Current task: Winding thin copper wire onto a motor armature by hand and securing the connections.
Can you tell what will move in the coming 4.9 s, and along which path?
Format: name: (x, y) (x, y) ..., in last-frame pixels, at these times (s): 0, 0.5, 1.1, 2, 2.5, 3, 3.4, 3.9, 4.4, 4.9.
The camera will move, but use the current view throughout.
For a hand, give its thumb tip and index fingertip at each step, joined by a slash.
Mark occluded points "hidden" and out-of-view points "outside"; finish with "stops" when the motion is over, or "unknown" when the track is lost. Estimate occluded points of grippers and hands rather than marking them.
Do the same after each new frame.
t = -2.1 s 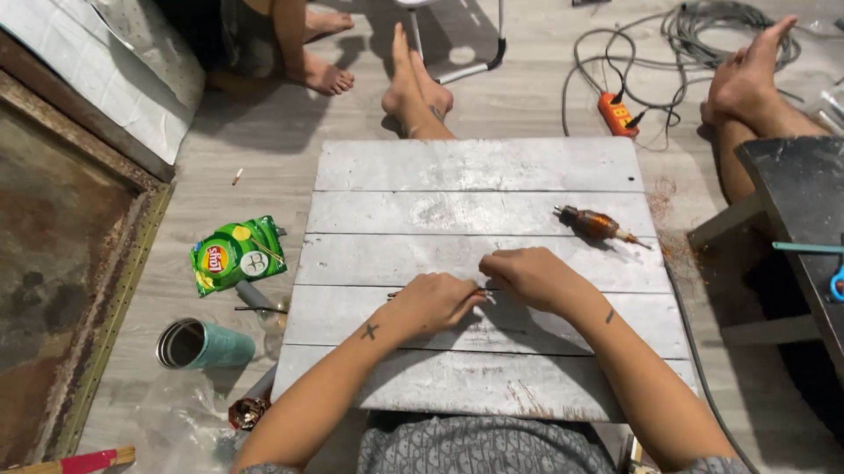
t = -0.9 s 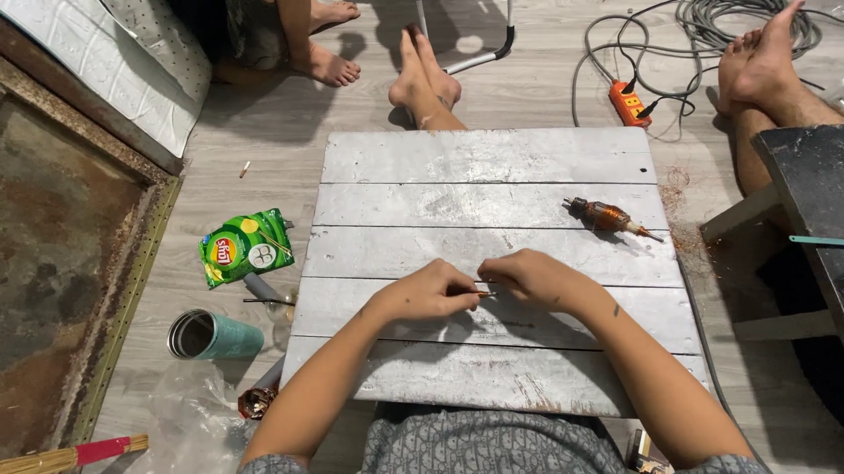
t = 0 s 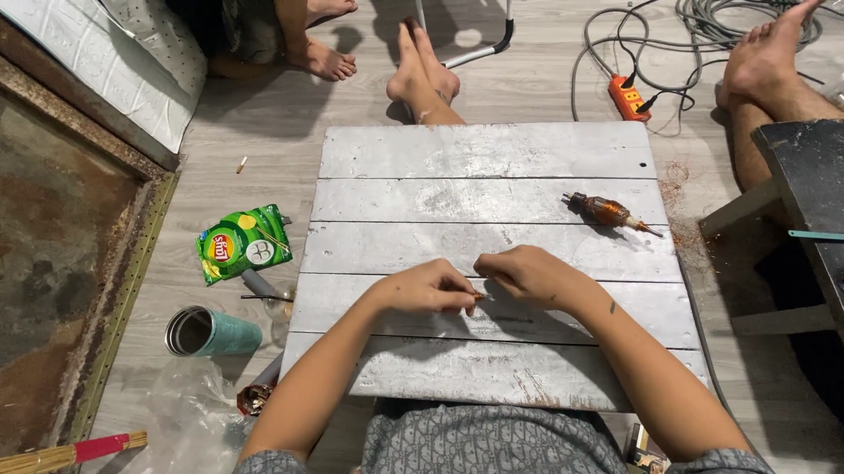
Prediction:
thin metal rod wound with copper wire: (443, 294) (433, 270) (429, 270) (434, 301) (422, 272) (428, 283) (431, 290) (427, 262) (439, 298) (427, 276)
left hand: (472, 302)/(470, 315) (457, 264)/(456, 283) (452, 260)/(457, 279) (463, 309)/(465, 323) (448, 260)/(457, 274) (461, 281)/(463, 296) (463, 292)/(467, 304) (455, 254)/(453, 273) (465, 305)/(465, 319) (452, 270)/(458, 284)
right hand: (497, 269)/(472, 261) (488, 282)/(469, 278) (489, 281)/(467, 270) (487, 271)/(473, 273) (483, 279)/(458, 267) (481, 279)/(473, 281) (488, 277)/(464, 271) (487, 277)/(465, 269) (488, 269)/(471, 264) (486, 284)/(466, 276)

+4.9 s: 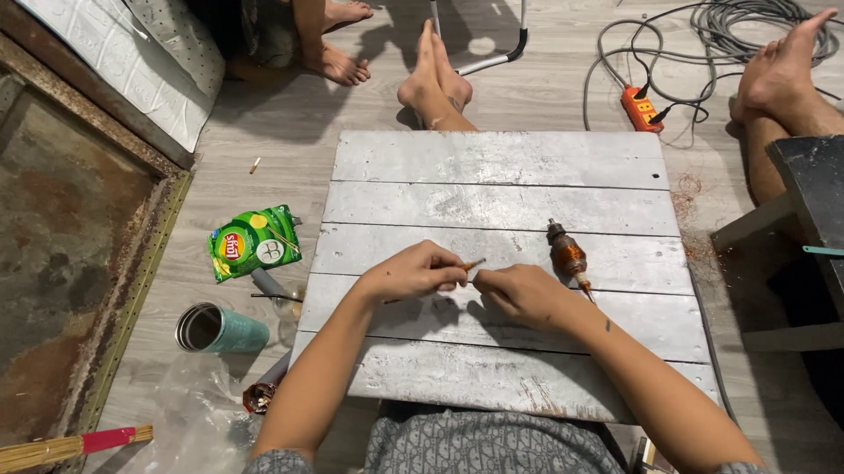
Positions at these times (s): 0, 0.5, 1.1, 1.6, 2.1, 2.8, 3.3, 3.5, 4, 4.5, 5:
thin metal rod wound with copper wire: (437, 280) (441, 283) (448, 306) (445, 289) (442, 294) (440, 291) (440, 299) (445, 318) (432, 274) (432, 268) (423, 246)
motor armature with copper windings: (568, 255) (568, 255) (568, 255) (568, 255) (568, 255) (568, 255) (568, 255) (568, 255) (568, 255) (568, 255) (537, 282)
left hand: (462, 275)/(468, 289) (471, 284)/(469, 295) (477, 320)/(463, 331) (470, 289)/(465, 305) (474, 288)/(477, 303) (468, 289)/(468, 302) (469, 300)/(466, 314) (477, 328)/(468, 340) (460, 268)/(459, 282) (457, 249)/(457, 268) (439, 217)/(442, 234)
right hand: (495, 290)/(475, 282) (488, 288)/(485, 289) (495, 281)/(481, 286) (494, 283)/(488, 287) (496, 287)/(487, 292) (494, 286)/(486, 288) (486, 289)/(477, 295) (489, 287)/(486, 296) (490, 285)/(478, 284) (492, 279)/(480, 279) (532, 268)/(507, 225)

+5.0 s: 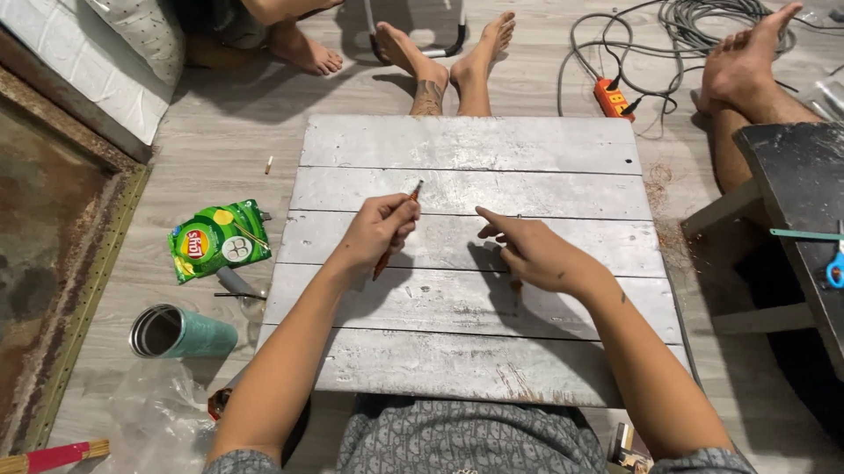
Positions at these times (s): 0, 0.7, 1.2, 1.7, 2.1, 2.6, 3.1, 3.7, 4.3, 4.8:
thin metal rod wound with copper wire: (398, 229) (376, 208) (338, 188) (341, 188) (376, 216) (445, 245) (432, 236) (435, 262) (435, 242) (436, 249)
motor armature with copper windings: (510, 258) (543, 231) (583, 201) (584, 201) (564, 205) (580, 213) stops
left hand: (414, 200)/(418, 217) (382, 173)/(388, 195) (316, 151)/(333, 164) (325, 147)/(340, 167) (401, 197)/(401, 214) (474, 239)/(464, 242) (466, 226)/(458, 237) (469, 260)/(460, 265) (459, 235)/(454, 255) (460, 243)/(457, 255)
right hand: (509, 250)/(483, 207) (515, 246)/(508, 208) (578, 180)/(538, 173) (551, 207)/(545, 186) (541, 220)/(562, 182) (506, 235)/(493, 201) (489, 237)/(481, 242) (482, 256)/(484, 256) (477, 250)/(481, 254) (483, 249)/(484, 254)

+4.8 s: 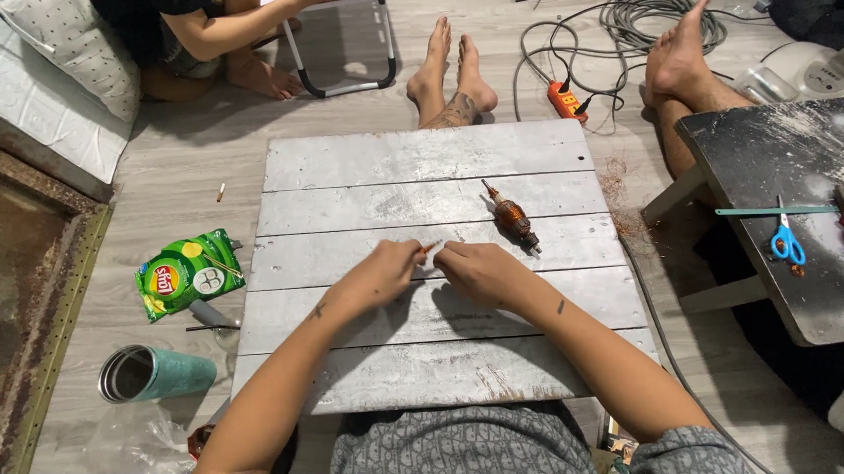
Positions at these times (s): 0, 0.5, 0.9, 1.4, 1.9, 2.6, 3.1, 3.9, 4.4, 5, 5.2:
thin metal rod wound with copper wire: (398, 265) (407, 294) (396, 254) (401, 276) (407, 282) (394, 257) (393, 255) (380, 258) (376, 240) (368, 230) (362, 229)
left hand: (420, 256)/(420, 268) (434, 295)/(431, 311) (418, 247)/(417, 263) (434, 268)/(432, 285) (432, 280)/(435, 301) (411, 246)/(412, 269) (410, 243)/(413, 268) (403, 251)/(397, 273) (397, 213)/(403, 234) (375, 200)/(386, 221) (368, 196)/(379, 217)
right hand: (443, 260)/(444, 265) (445, 257)/(445, 262) (440, 262)/(442, 270) (446, 255)/(448, 262) (441, 255)/(449, 260) (437, 265)/(433, 270) (439, 265)/(426, 268) (438, 271)/(438, 273) (441, 249)/(437, 252) (442, 242)/(434, 245) (442, 241)/(432, 244)

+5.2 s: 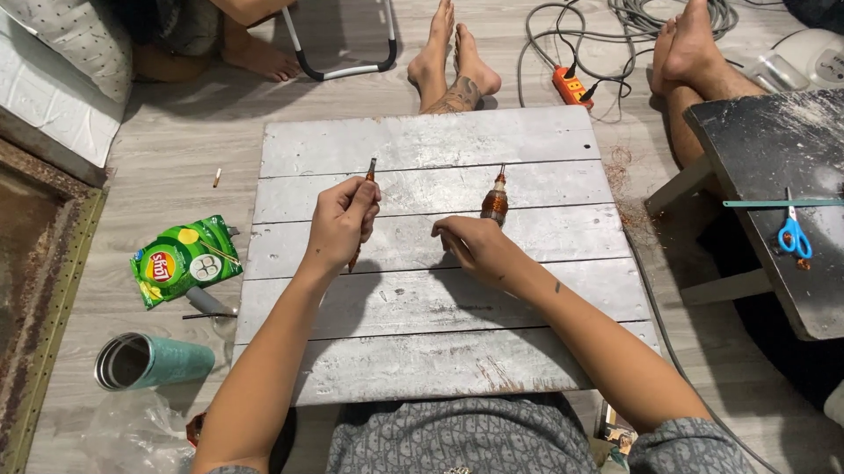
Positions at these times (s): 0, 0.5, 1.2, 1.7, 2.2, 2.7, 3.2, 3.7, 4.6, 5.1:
thin metal rod wound with copper wire: (361, 216) (350, 206) (399, 216) (406, 202) (420, 197) (434, 199) (417, 211) (384, 212) (335, 200) (392, 230)
left hand: (368, 182)/(379, 204) (348, 169)/(362, 193) (417, 193)/(424, 211) (435, 182)/(436, 204) (452, 173)/(449, 193) (466, 177)/(456, 199) (449, 189)/(443, 209) (405, 182)/(415, 202) (348, 165)/(354, 188) (412, 211)/(412, 227)
right hand: (444, 229)/(434, 232) (460, 210)/(451, 188) (460, 213)/(451, 196) (465, 211)/(457, 199) (456, 223)/(460, 212) (452, 223)/(465, 223) (464, 213)/(467, 212) (466, 215)/(452, 205) (460, 220)/(456, 205) (424, 220)/(422, 229)

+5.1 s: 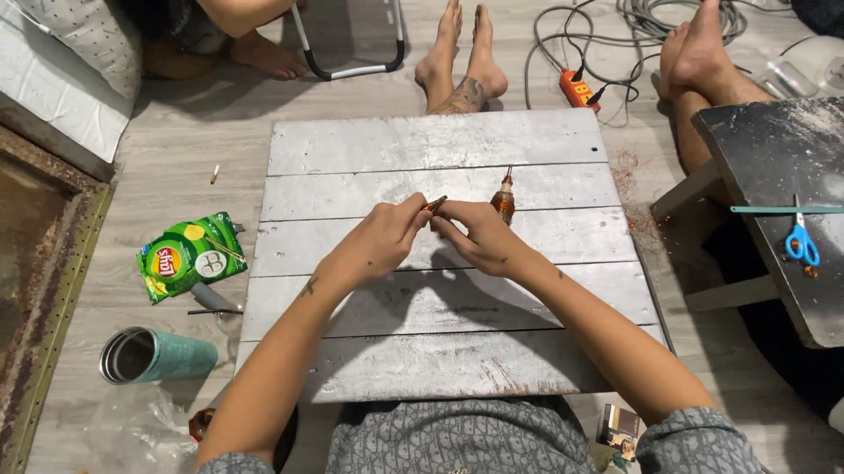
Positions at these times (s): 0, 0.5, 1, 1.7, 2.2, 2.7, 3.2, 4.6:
thin metal rod wound with copper wire: (402, 228) (403, 256) (392, 241) (402, 261) (387, 236) (401, 263) (396, 240) (384, 222)
left hand: (423, 210)/(422, 225) (437, 246)/(424, 262) (418, 230)/(413, 238) (431, 256)/(433, 263) (409, 229)/(412, 242) (423, 257)/(429, 267) (418, 231)/(417, 244) (410, 204)/(406, 225)
right hand: (434, 218)/(432, 228) (442, 247)/(424, 247) (439, 240)/(437, 247) (444, 225)/(440, 231) (436, 238)/(428, 239) (446, 231)/(434, 233) (438, 241)/(438, 246) (518, 220)/(491, 207)

